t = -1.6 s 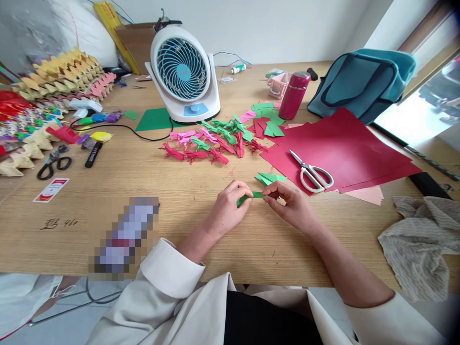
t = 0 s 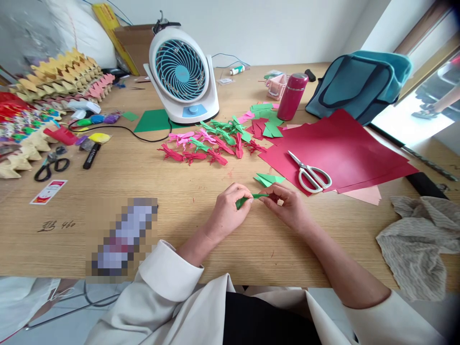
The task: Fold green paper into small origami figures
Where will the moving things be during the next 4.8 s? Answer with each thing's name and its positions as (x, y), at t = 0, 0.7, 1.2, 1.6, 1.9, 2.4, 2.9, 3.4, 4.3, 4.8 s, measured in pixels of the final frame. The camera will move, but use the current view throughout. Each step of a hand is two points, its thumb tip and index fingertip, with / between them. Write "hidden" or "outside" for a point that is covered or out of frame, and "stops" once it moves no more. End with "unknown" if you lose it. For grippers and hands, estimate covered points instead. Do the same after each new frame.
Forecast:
left hand: (249, 199)/(254, 201) (250, 202)/(254, 197) (254, 202)/(257, 201) (254, 206)/(257, 206) (253, 206)/(258, 202) (250, 202)/(256, 200) (254, 200)/(258, 200) (254, 198)/(250, 182) (254, 197)/(252, 200) (249, 191)/(247, 195)
right hand: (262, 198)/(260, 198) (264, 192)/(265, 200) (260, 199)/(260, 200) (258, 201)/(261, 204) (259, 202)/(259, 203) (255, 199)/(257, 197) (258, 196)/(261, 198) (257, 197)/(257, 199) (253, 202)/(256, 206) (254, 204)/(256, 208)

